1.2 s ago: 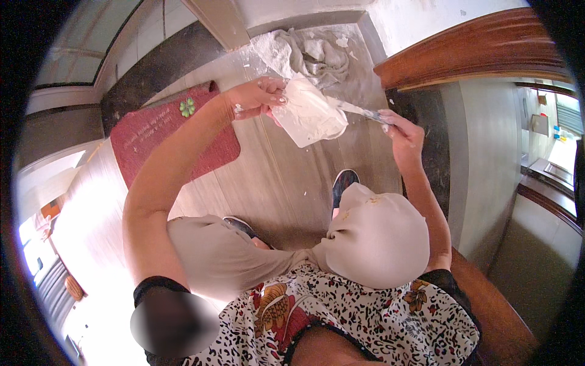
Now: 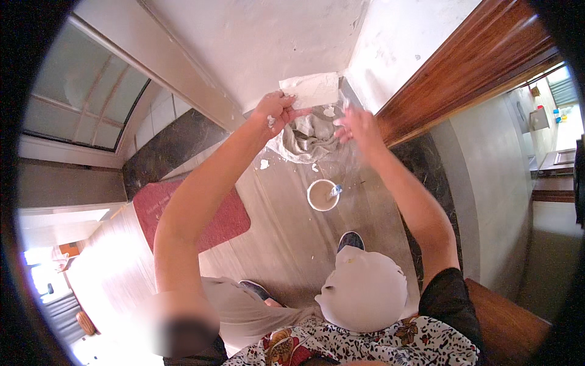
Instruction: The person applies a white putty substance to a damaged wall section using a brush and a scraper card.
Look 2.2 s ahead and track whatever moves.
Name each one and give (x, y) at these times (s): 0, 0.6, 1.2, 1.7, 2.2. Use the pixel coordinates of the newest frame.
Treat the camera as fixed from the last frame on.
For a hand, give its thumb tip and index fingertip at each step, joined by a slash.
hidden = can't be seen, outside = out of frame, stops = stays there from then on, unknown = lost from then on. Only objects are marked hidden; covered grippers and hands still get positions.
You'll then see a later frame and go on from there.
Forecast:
white rectangular scraper card: (310, 91) (311, 54) (300, 28) (310, 67) (291, 29)
left hand: (292, 92)/(299, 92) (291, 55)/(303, 56) (269, 29)/(283, 28) (293, 71)/(303, 73) (263, 30)/(276, 31)
right hand: (348, 108)/(341, 112) (329, 44)/(328, 45) (320, 21)/(317, 17) (330, 58)/(328, 62) (310, 15)/(309, 18)

